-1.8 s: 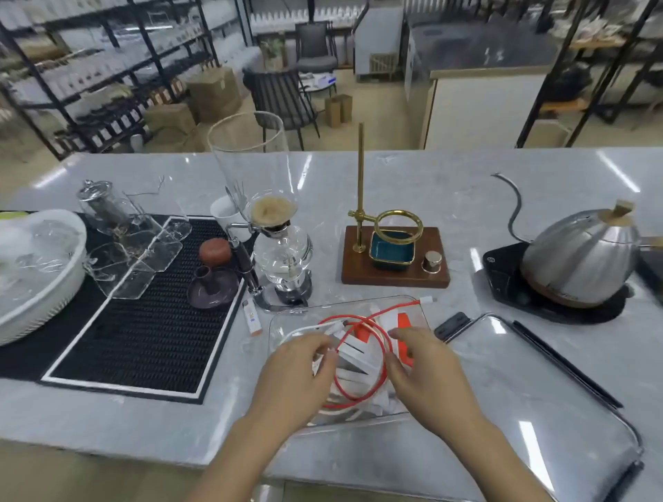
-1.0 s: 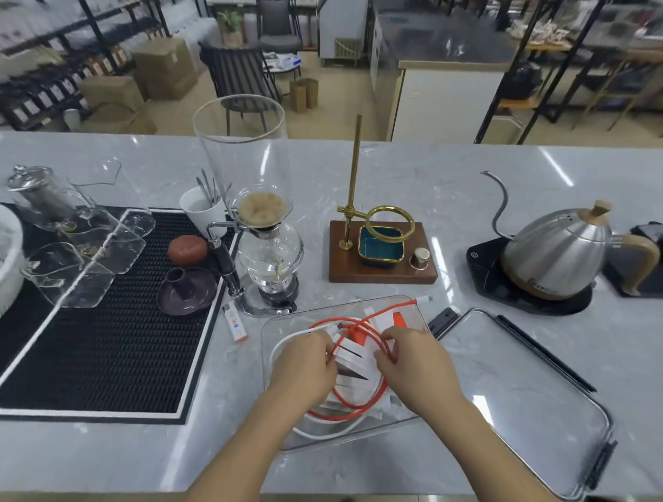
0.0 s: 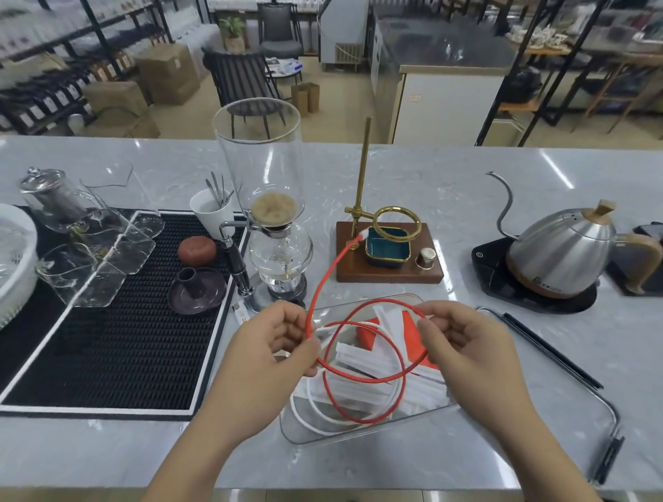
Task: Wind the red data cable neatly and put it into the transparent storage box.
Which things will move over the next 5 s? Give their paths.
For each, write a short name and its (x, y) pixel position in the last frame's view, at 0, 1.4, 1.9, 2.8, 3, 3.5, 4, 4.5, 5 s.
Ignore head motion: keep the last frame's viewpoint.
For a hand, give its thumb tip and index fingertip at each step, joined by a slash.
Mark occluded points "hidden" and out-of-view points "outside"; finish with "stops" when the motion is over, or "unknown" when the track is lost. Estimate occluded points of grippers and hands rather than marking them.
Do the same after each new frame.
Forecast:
red data cable: (366, 352) (391, 375) (411, 358) (381, 316) (385, 330) (368, 268) (380, 280) (352, 292) (298, 305)
left hand: (312, 342)/(315, 338) (279, 290)/(311, 330) (311, 338)/(280, 314) (272, 298)/(289, 325) (272, 290)/(300, 314) (334, 282)/(357, 280) (375, 288)/(396, 274) (358, 305)/(343, 323) (292, 273)/(228, 319)
right hand: (421, 324)/(409, 318) (497, 299)/(503, 285) (549, 295)/(553, 281) (455, 287)/(452, 286) (447, 283)/(435, 299) (390, 308)/(366, 298) (366, 337)/(355, 369) (347, 340)/(364, 329) (353, 315)/(354, 316)

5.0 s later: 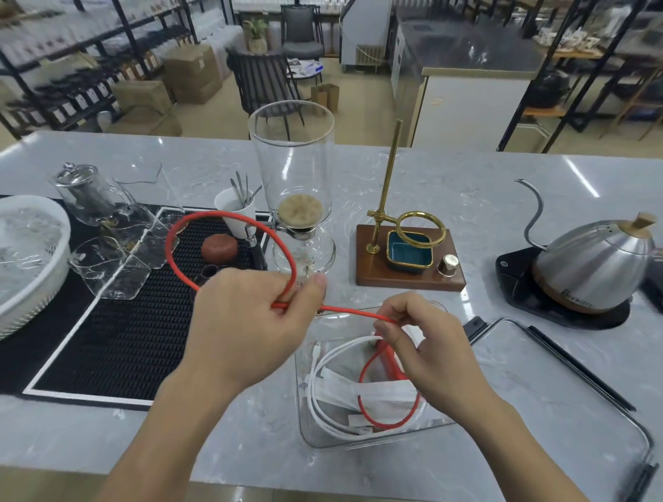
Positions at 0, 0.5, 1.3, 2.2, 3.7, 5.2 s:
red data cable: (326, 308) (305, 281) (355, 303) (351, 242) (301, 277) (350, 298)
left hand: (323, 276)/(260, 320) (280, 248)/(230, 312) (274, 290)/(221, 331) (276, 255)/(293, 283) (346, 290)/(311, 326) (331, 288)/(283, 333)
right hand: (378, 321)/(380, 322) (352, 322)/(355, 324) (469, 308)/(475, 290) (428, 307)/(438, 313) (374, 337)/(372, 324) (485, 278)/(493, 270)

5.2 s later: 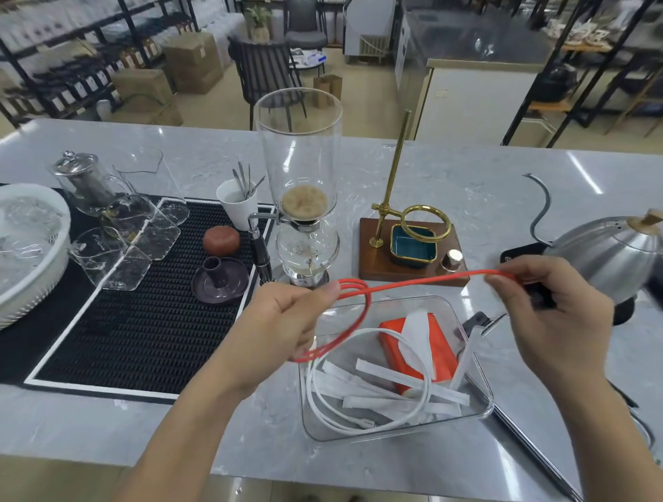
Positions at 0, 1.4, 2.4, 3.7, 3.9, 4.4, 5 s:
red data cable: (357, 293) (359, 353) (374, 382) (301, 372) (263, 384) (265, 387) (275, 357)
left hand: (338, 283)/(290, 327) (366, 300)/(389, 333) (362, 307)/(387, 349) (288, 307)/(339, 324) (246, 320)/(304, 335) (262, 338)/(303, 331) (276, 324)/(305, 313)
right hand: (495, 274)/(503, 267) (363, 414)/(367, 410) (351, 347)/(356, 335) (283, 321)/(280, 307) (248, 336)/(244, 330) (248, 347)/(241, 322) (366, 330)/(363, 330)

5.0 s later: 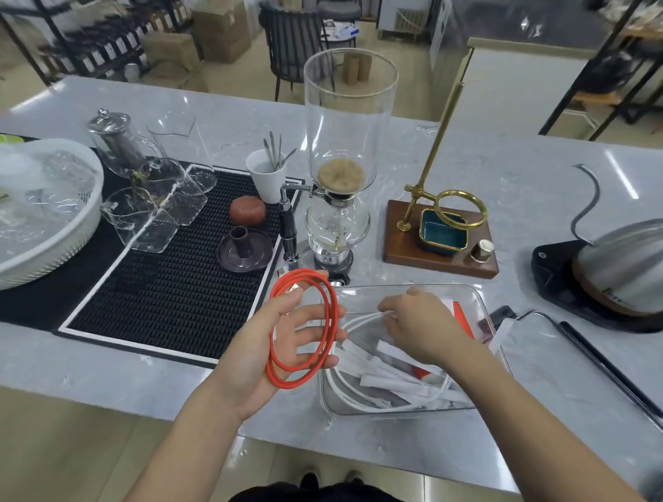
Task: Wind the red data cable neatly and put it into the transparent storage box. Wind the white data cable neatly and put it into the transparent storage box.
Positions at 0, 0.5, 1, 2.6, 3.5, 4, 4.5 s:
red data cable: (301, 329) (299, 329) (280, 332) (293, 322) (393, 318) (408, 337) (402, 339)
white data cable: (383, 362) (384, 365) (374, 370) (425, 350) (526, 295) (576, 296) (624, 297)
left hand: (307, 295)/(332, 289) (289, 285)/(329, 294) (270, 288)/(308, 285) (286, 280)/(320, 283) (394, 333)/(406, 306) (393, 343)/(398, 307) (410, 363)/(393, 311)
right hand: (389, 313)/(384, 312) (387, 320)/(386, 325) (349, 318)/(327, 306) (400, 311)/(403, 327) (555, 259)/(580, 282) unknown

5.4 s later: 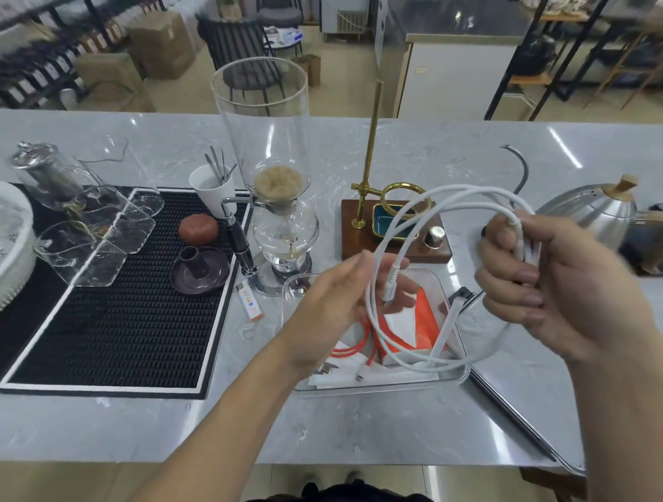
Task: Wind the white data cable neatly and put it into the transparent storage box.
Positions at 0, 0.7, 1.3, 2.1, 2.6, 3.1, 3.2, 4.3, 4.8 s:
white data cable: (445, 271) (396, 310) (389, 305) (373, 328) (365, 310) (363, 283) (370, 277) (329, 296) (327, 308)
left hand: (371, 256)/(406, 270) (320, 255)/(321, 290) (321, 272)/(348, 273) (350, 269)/(386, 264) (380, 287)/(419, 280) (419, 300)/(434, 289) (423, 308)/(440, 296) (259, 179)/(235, 234) unknown
right hand: (513, 226)/(517, 250) (471, 270)/(468, 300) (457, 260)/(431, 275) (406, 289)/(447, 282) (404, 292)/(399, 285) (432, 261)/(402, 273) (413, 263)/(396, 272) (412, 268)/(436, 271) (377, 316)/(385, 276)

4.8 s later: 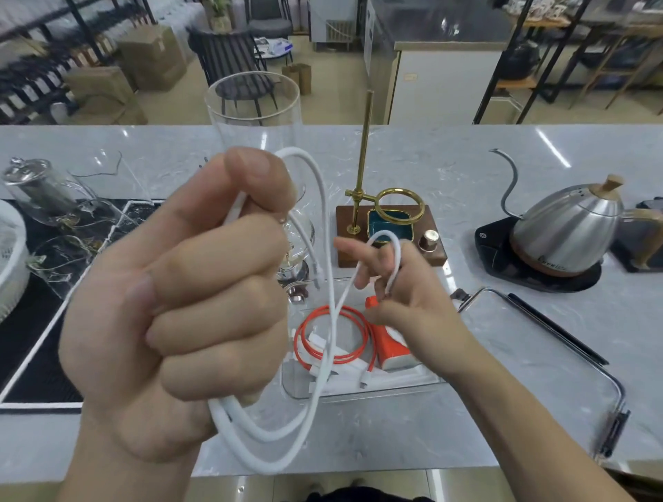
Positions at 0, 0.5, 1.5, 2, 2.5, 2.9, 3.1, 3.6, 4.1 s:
white data cable: (326, 316) (303, 356) (335, 280) hidden hidden hidden hidden hidden (394, 313)
right hand: (376, 322)/(382, 282) (348, 427)/(381, 411) (516, 236)/(492, 238) unknown

